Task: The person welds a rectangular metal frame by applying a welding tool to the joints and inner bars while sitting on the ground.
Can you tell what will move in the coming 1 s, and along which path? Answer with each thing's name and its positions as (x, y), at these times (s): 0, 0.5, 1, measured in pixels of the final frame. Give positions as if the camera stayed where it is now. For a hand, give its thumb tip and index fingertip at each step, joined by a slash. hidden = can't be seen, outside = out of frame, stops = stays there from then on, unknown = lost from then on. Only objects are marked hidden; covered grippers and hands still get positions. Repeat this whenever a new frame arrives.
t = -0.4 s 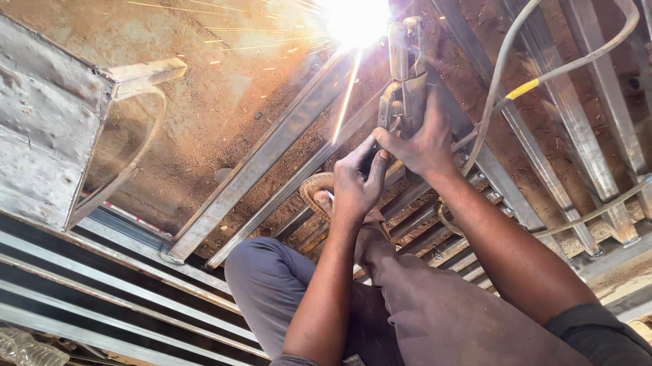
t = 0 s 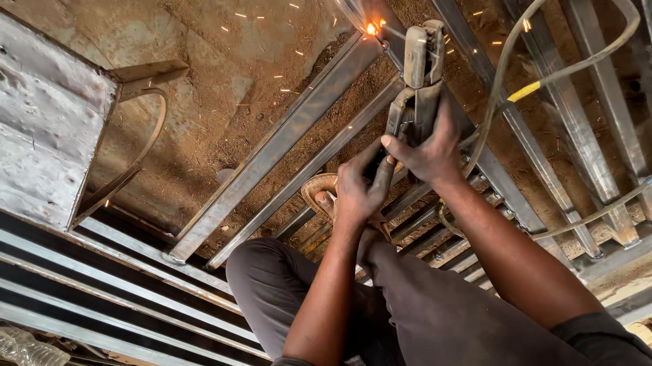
right hand: (386, 140)/(420, 89) (388, 143)/(418, 104) (389, 142)/(420, 105)

